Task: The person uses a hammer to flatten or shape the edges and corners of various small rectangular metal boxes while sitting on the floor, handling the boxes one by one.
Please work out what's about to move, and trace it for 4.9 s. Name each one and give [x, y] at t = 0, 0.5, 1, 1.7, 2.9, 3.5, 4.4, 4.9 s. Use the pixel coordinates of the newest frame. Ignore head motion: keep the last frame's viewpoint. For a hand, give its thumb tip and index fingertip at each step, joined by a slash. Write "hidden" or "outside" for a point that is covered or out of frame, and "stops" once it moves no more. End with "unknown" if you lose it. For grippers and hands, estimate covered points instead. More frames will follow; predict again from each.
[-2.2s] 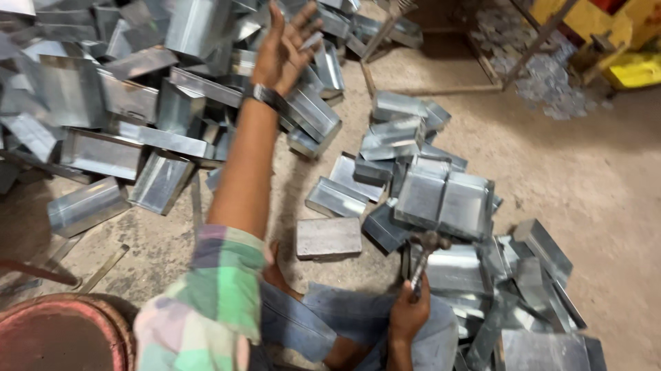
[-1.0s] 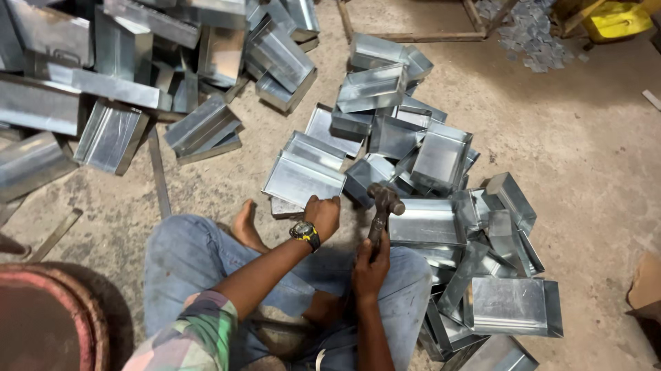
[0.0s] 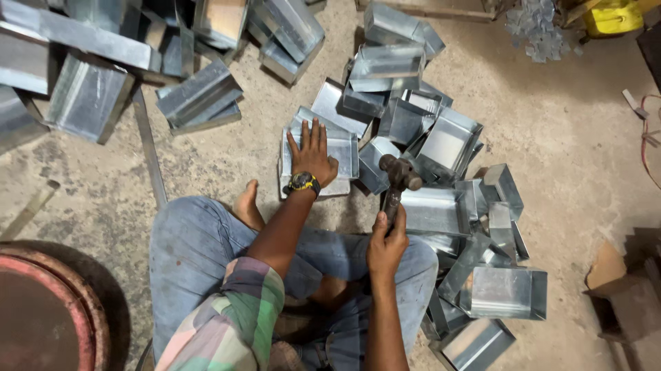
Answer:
ball-peen hammer: [396, 191] [415, 191] [393, 195] [439, 207] [373, 179] [395, 186] [403, 182] [369, 185]
shallow sheet-metal box: [321, 157] [320, 179] [319, 180] [322, 154] [314, 182] [314, 168] stops
left hand: [330, 161]/[319, 125] [331, 192]/[319, 151] [323, 161]/[316, 148] [323, 167]/[306, 125] [314, 199]/[303, 157] [312, 172]/[315, 151] stops
right hand: [378, 217]/[389, 209] [391, 217]/[403, 204] [385, 212]/[388, 208] [404, 228]/[410, 212] [366, 202]/[376, 193] [386, 208]/[384, 206] [392, 208]/[405, 186] [374, 208]/[381, 188]

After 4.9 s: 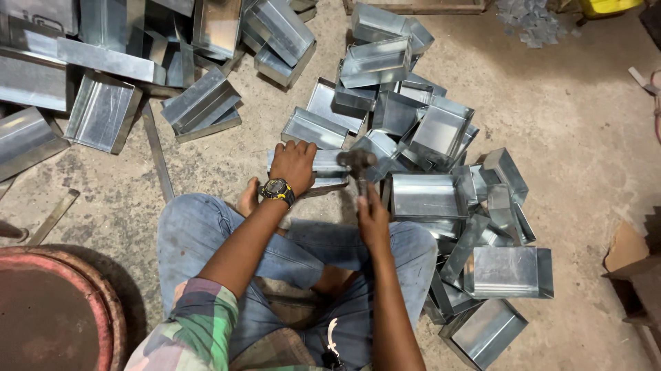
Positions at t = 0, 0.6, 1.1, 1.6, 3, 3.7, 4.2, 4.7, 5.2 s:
ball-peen hammer: [360, 175] [392, 171] [344, 177] [338, 175] [357, 166] [318, 180] [317, 174] [316, 179] [306, 175]
shallow sheet-metal box: [310, 167] [344, 164] [342, 163] [335, 166] [343, 168] [345, 171] [343, 168] [346, 172] [339, 166]
left hand: [307, 168]/[309, 153] [316, 185]/[306, 170] [315, 186]/[304, 169] [307, 178]/[301, 161] [304, 183]/[296, 167] [309, 187]/[299, 167] [308, 187]/[296, 165] [306, 186]/[296, 164] [301, 183]/[292, 162]
right hand: [366, 196]/[372, 178] [377, 215]/[401, 178] [343, 213]/[353, 179] [345, 209]/[354, 175] [342, 211]/[371, 176] [329, 208]/[336, 178] [324, 202]/[328, 172] [330, 201]/[334, 175] [318, 208]/[317, 180]

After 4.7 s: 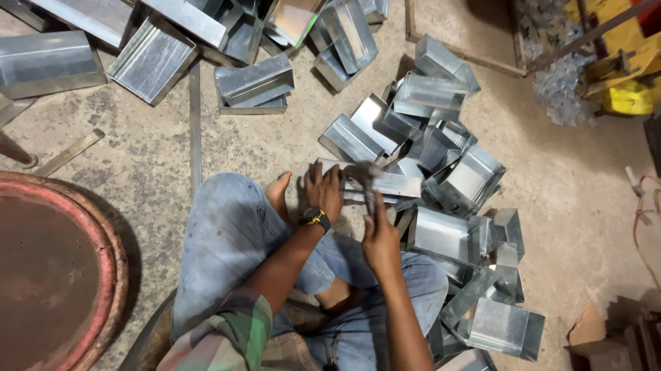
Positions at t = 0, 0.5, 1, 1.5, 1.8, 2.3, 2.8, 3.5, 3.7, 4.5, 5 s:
ball-peen hammer: [367, 189] [362, 183] [381, 183] [370, 190] [360, 185] [385, 188] [402, 192] [423, 206] [444, 212] [382, 203] [433, 208]
shallow sheet-metal box: [381, 187] [377, 179] [380, 179] [380, 182] [378, 180] [376, 179] [370, 173] [357, 169] [352, 168] [341, 174] [348, 166]
left hand: [338, 187]/[336, 164] [334, 183]/[332, 160] [334, 180]/[333, 160] [333, 180]/[332, 159] [334, 180]/[333, 159] [336, 184]/[333, 160] [340, 170]/[341, 153] [331, 166]/[328, 143] [340, 162]/[342, 155] [345, 168]/[349, 160] [342, 157]/[348, 146]
right hand: [374, 214]/[386, 191] [364, 218]/[373, 191] [378, 219]/[394, 194] [369, 217]/[378, 193] [367, 216]/[379, 193] [376, 222]/[391, 200] [390, 231]/[408, 208] [415, 232]/[431, 211] [431, 244]/[450, 223] [377, 231]/[390, 212] [420, 242]/[439, 222]

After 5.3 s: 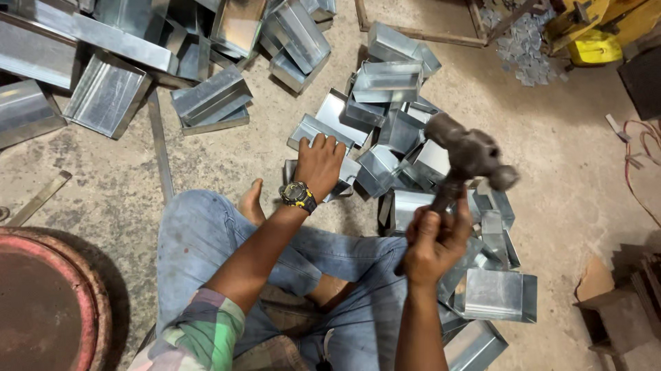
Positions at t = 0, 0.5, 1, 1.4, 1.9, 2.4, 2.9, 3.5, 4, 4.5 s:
ball-peen hammer: [458, 177] [389, 180] [417, 195] [385, 192] [386, 207] [379, 212] [375, 231] [375, 224] stops
shallow sheet-metal box: [328, 169] [324, 170] [322, 168] [316, 179] [320, 196] hidden hidden hidden hidden hidden
narrow sheet-metal box: [318, 131] [318, 131] [318, 131] [318, 131] [318, 131] [318, 131] [318, 131] [318, 131] [318, 131] [324, 152]
left hand: [337, 156]/[337, 155] [315, 165]/[325, 149] [315, 167]/[322, 151] [315, 175]/[320, 161] [314, 187]/[303, 181] outside [315, 168]/[298, 147] [348, 247]/[338, 230] [368, 208]/[359, 194] [310, 162]/[312, 163]
right hand: [427, 214]/[455, 189] [389, 214]/[405, 189] [408, 226]/[423, 203] [378, 221]/[392, 200] [380, 223]/[390, 209] [375, 223]/[385, 212] [371, 245]/[380, 233] [367, 244]/[379, 227] stops

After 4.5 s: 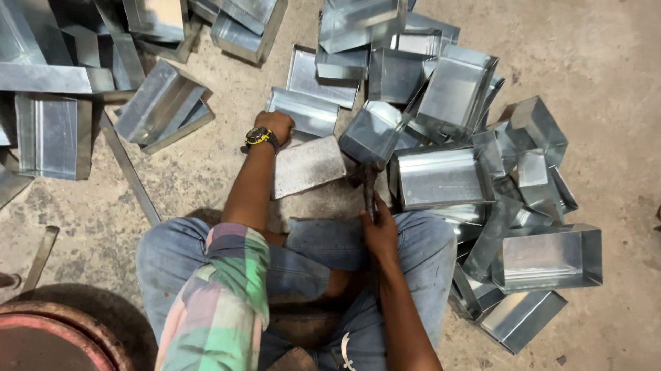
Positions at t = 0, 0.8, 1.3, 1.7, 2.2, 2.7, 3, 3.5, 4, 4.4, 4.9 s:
ball-peen hammer: [369, 191] [365, 179] [380, 162] [368, 164] [377, 168] [359, 159] [318, 165] [347, 156] [398, 189] [361, 185] [314, 177]
narrow sheet-metal box: [302, 113] [298, 155] [302, 143] [303, 142] [286, 152] [295, 162] [287, 167] [286, 145] [291, 136] [289, 139] [290, 107]
left hand: [286, 131]/[289, 131] [314, 154]/[292, 130] [306, 139]/[287, 106] [305, 143]/[288, 108] [266, 152]/[259, 143] [272, 145]/[267, 127] [269, 149]/[260, 119] [259, 132]/[250, 106] [259, 122]/[251, 99] [261, 117]/[252, 92] [266, 103]/[258, 84]
right hand: [361, 209]/[374, 188] [365, 200]/[371, 181] [373, 200]/[389, 174] [366, 202]/[377, 177] [375, 200]/[383, 179] [349, 203]/[369, 175] [332, 183]/[339, 158] [340, 195]/[343, 187] [361, 229]/[386, 207] [354, 231]/[367, 211] [325, 218]/[333, 192]

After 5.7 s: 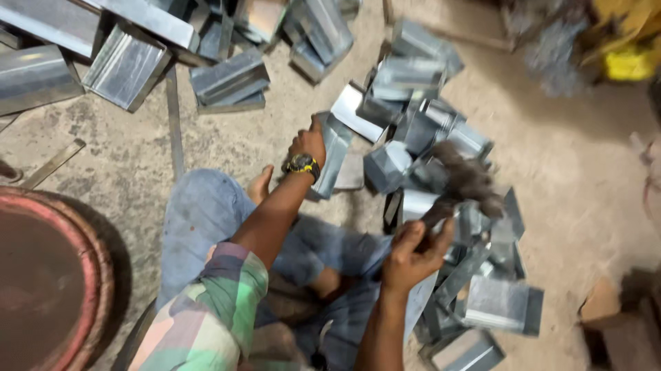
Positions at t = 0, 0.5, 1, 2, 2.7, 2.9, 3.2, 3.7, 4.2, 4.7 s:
ball-peen hammer: [452, 196] [398, 184] [443, 195] [370, 185] [393, 191] [457, 210] [384, 176] [370, 177] [366, 182] [424, 198]
narrow sheet-metal box: [328, 155] [347, 151] [328, 159] [344, 139] [338, 152] [333, 154] [360, 156] [340, 149] [331, 148] [342, 147]
left hand: [315, 136]/[313, 113] [334, 128]/[332, 107] [310, 140]/[313, 126] [324, 121]/[324, 115] [324, 128]/[323, 124] [318, 132]/[317, 128] [343, 138]/[344, 132] [330, 134]/[328, 129] [325, 125]/[324, 123] [325, 122]/[324, 119]
right hand: [411, 225]/[436, 212] [382, 208]/[402, 190] [416, 221]/[447, 204] [362, 208]/[377, 188] [382, 220]/[401, 202] [407, 221]/[428, 213] [372, 200]/[389, 182] [374, 194]/[389, 174] [363, 204]/[376, 189] [395, 223]/[418, 209]

